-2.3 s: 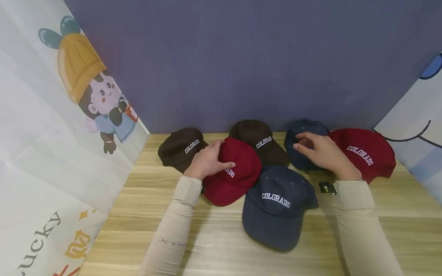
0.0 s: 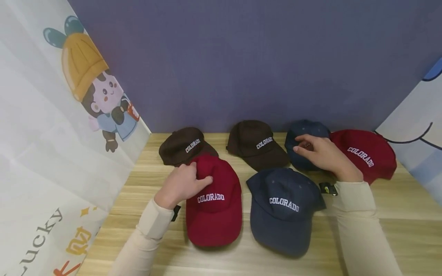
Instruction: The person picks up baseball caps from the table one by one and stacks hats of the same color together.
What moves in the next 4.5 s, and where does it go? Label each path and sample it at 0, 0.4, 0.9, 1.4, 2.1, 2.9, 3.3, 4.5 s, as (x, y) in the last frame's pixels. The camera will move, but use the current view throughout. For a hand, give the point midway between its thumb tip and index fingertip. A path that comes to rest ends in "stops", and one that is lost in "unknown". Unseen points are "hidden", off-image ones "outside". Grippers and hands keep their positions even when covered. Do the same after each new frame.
red Colorado baseball cap: (214, 199) (214, 193) (215, 185) stops
red Colorado baseball cap: (365, 156) (365, 156) (365, 156) (365, 156) (365, 156) (365, 156) (357, 155) (372, 142)
left hand: (204, 177) (205, 170) (206, 161) (211, 172) (224, 215) (223, 217) (220, 220) (219, 220)
right hand: (298, 144) (298, 144) (300, 144) (304, 143) (312, 146) (341, 173) (344, 174) (391, 147)

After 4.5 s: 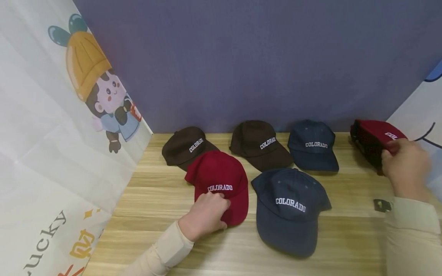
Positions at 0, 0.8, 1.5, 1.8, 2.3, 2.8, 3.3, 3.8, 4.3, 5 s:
red Colorado baseball cap: (378, 142) (378, 138) (363, 127) (350, 126) (325, 129) (308, 129) (287, 127) (268, 132) (254, 138) (243, 146)
left hand: (226, 221) (227, 221) (226, 220) (226, 220) (227, 220) (226, 220) (228, 219) (228, 212) (221, 191) (199, 158)
right hand: (395, 147) (421, 130) (410, 122) (399, 123) (377, 124) (354, 124) (329, 122) (309, 127) (296, 135) (281, 146)

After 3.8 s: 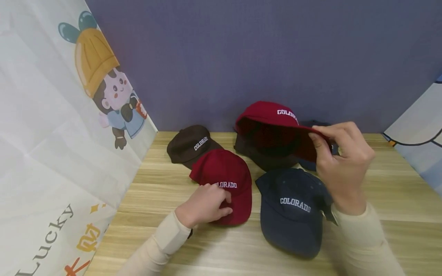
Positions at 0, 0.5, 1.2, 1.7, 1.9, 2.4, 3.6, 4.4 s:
red Colorado baseball cap: (275, 130) (261, 136) (250, 143) (249, 145) (248, 148) (232, 161) (220, 171) (228, 174)
left hand: (232, 211) (225, 190) (204, 157) (205, 161) (205, 161) (203, 164) (198, 171) (198, 152)
right hand: (317, 126) (303, 134) (288, 144) (287, 150) (289, 152) (270, 170) (235, 195) (233, 204)

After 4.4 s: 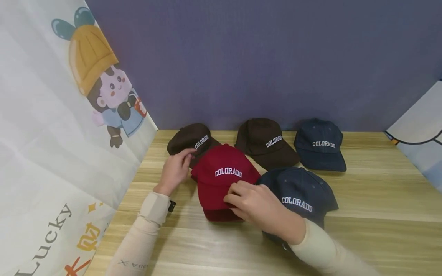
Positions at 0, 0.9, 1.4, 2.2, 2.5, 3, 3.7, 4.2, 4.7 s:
red Colorado baseball cap: (224, 176) (227, 184) (228, 186) (232, 195) (234, 200) (233, 195) (231, 193) stops
left hand: (196, 153) (229, 172) (230, 176) (235, 182) (236, 184) (234, 180) (255, 183) (294, 226) (294, 233)
right hand: (229, 208) (227, 222) (230, 219) (268, 177) (283, 171) (309, 161) (326, 150) (328, 154) (328, 158)

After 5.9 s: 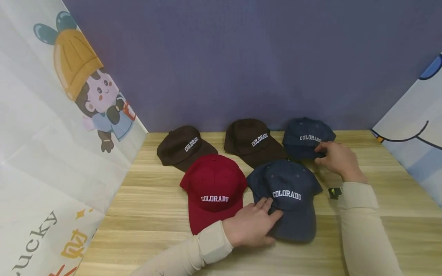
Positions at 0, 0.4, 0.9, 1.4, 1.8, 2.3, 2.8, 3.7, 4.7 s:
navy Colorado baseball cap: (308, 139) (309, 133) (312, 134) (319, 132) (323, 131) (324, 129) (327, 130) (332, 131) (330, 140)
left hand: (281, 230) (281, 229) (282, 231) (283, 233) (284, 233) (284, 233) (283, 230) (279, 214) (253, 185)
right hand: (320, 156) (331, 143) (338, 134) (348, 126) (357, 121) (364, 118) (372, 114) (379, 112) (387, 118)

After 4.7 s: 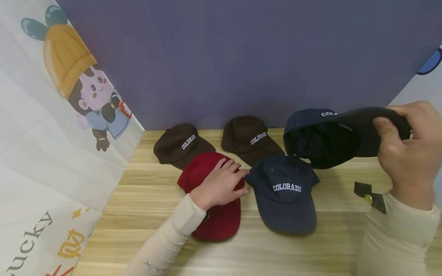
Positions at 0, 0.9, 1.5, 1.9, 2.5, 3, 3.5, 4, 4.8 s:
navy Colorado baseball cap: (328, 136) (322, 151) (322, 157) (322, 161) (299, 163) (293, 165) (286, 167) (285, 173) (288, 181)
left hand: (250, 183) (264, 175) (264, 179) (264, 179) (263, 178) (260, 178) (260, 164) (275, 161) (283, 177)
right hand: (388, 113) (367, 127) unknown

